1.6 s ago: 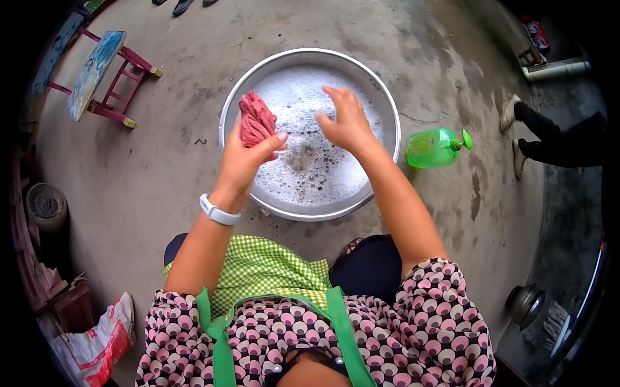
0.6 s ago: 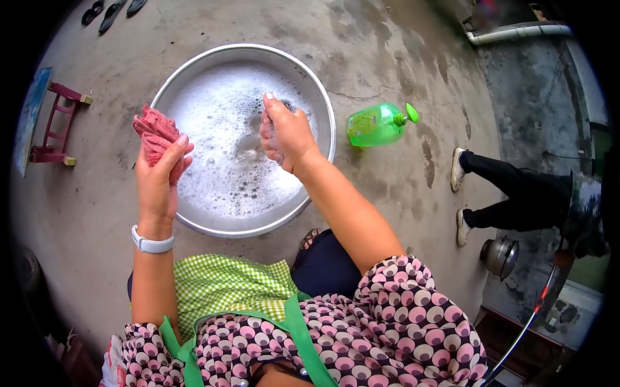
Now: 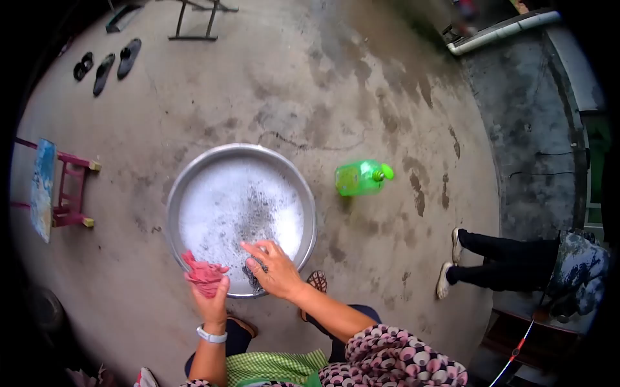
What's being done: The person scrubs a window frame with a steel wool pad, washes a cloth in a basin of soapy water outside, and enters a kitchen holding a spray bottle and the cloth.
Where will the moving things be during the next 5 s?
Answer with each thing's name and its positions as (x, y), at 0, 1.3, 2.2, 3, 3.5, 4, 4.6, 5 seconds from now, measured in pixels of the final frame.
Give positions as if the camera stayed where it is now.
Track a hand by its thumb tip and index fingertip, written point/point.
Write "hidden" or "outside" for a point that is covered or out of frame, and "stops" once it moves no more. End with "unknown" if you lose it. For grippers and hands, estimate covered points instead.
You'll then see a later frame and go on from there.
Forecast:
pink cloth: (205, 276) (138, 365) outside outside outside outside outside outside
left hand: (225, 276)/(206, 261) (174, 373)/(173, 354) outside outside outside outside outside outside
right hand: (248, 263)/(249, 244) outside outside outside outside outside outside outside

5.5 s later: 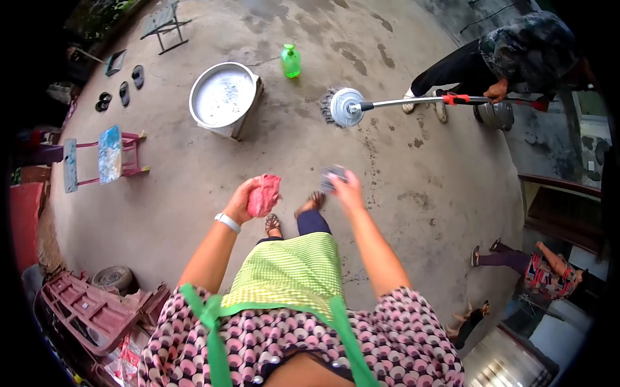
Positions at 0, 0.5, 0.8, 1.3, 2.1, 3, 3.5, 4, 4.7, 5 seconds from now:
pink cloth: (263, 195) (271, 133) (265, 134) (294, 91) (372, 103) (514, 195) (526, 206) (533, 208) (546, 214) (543, 201)
steel wool pad: (333, 178) (277, 117) (273, 119) (305, 76) hidden hidden hidden hidden hidden hidden
left hand: (260, 175)/(272, 176) (268, 114)/(280, 121) (271, 115)/(282, 123) (301, 77)/(313, 84) (380, 88)/(376, 95) (518, 192)/(517, 197) (530, 201)/(528, 205) (535, 203)/(535, 206) (548, 209)/(547, 212) (544, 197)/(544, 198)
right hand: (332, 174)/(334, 165) (309, 125)/(309, 112) (390, 185)/(392, 185) (392, 244)/(393, 244) (368, 301)/(366, 302) (415, 315)/(418, 311) (494, 296)/(492, 295) (492, 289)/(491, 287) (524, 270)/(522, 269) (529, 262)/(529, 261)

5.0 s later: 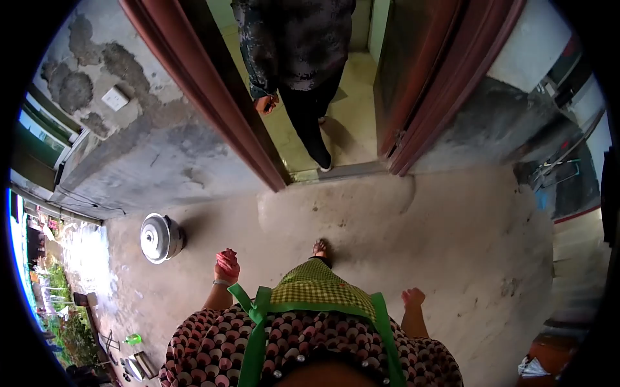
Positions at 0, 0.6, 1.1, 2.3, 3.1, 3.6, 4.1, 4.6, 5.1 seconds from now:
pink cloth: (228, 263) (281, 117) (289, 56) (248, 33) (222, 43) (195, 45) (193, 41) (193, 44) (209, 40)
steel wool pad: hidden hidden hidden (258, 17) (260, 16) (224, 15) (204, 26) (195, 31) (189, 45)
left hand: (224, 251)/(231, 249) (275, 108)/(285, 103) (281, 49)/(288, 45) (241, 32)/(248, 28) (213, 45)/(213, 45) (190, 46)/(188, 48) (185, 43)/(185, 45) (189, 46)/(190, 45) (201, 45)/(200, 45)
right hand: (414, 285)/(414, 285) (415, 157)/(416, 154) (360, 73)/(357, 73) (259, 20)/(258, 24) (261, 17)/(261, 20) (226, 17)/(227, 18) (203, 28)/(204, 30) (195, 33)/(196, 34) (187, 45)/(189, 47)

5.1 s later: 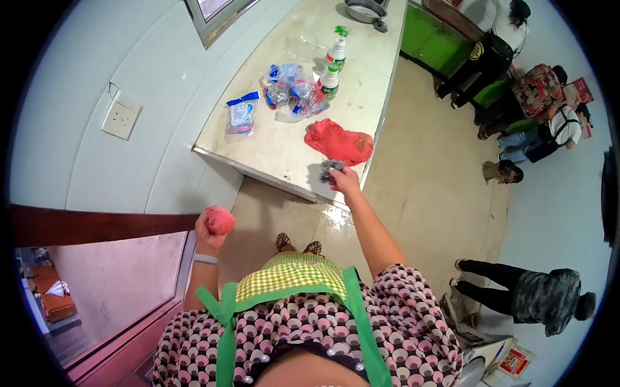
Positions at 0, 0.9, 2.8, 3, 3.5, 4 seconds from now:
pink cloth: (219, 220) (228, 179) (367, 128) (355, 126) (352, 136) (343, 137)
steel wool pad: (331, 171) (214, 133) stops
left hand: (210, 202)/(215, 200) (218, 167)/(225, 167) (369, 119)/(370, 120) (355, 118)/(361, 118) (349, 124)/(352, 124) (336, 128)/(340, 126)
right hand: (336, 167)/(336, 170) (399, 255)/(398, 255) (397, 302)/(395, 300) (421, 297)/(419, 294) (455, 253)/(453, 252) (476, 204)/(473, 205)

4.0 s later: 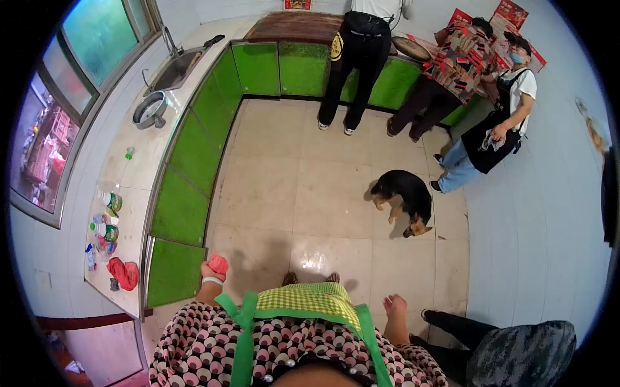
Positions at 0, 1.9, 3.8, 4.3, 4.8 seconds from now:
right hand: (395, 293)/(394, 292) (404, 323)/(400, 321) (363, 336)/(363, 333) (339, 335)/(339, 341) (362, 337)/(362, 334)

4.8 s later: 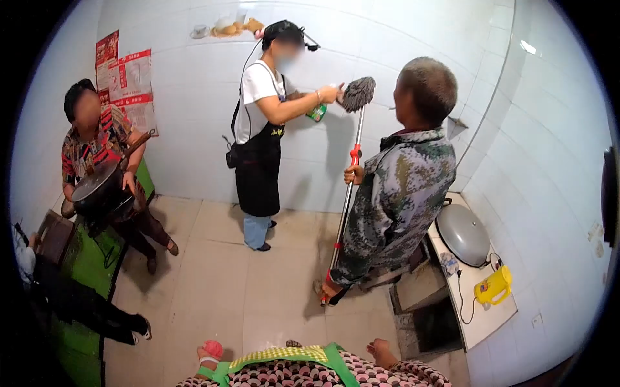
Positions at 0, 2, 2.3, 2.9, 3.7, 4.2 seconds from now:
pink cloth: hidden (227, 345) (237, 351) (243, 354) (235, 364) (226, 360)
right hand: (376, 339)/(373, 338) (385, 346)/(381, 347) (388, 338)/(385, 340) (389, 332)/(386, 333) (389, 328)/(385, 329) (380, 330)/(377, 331)

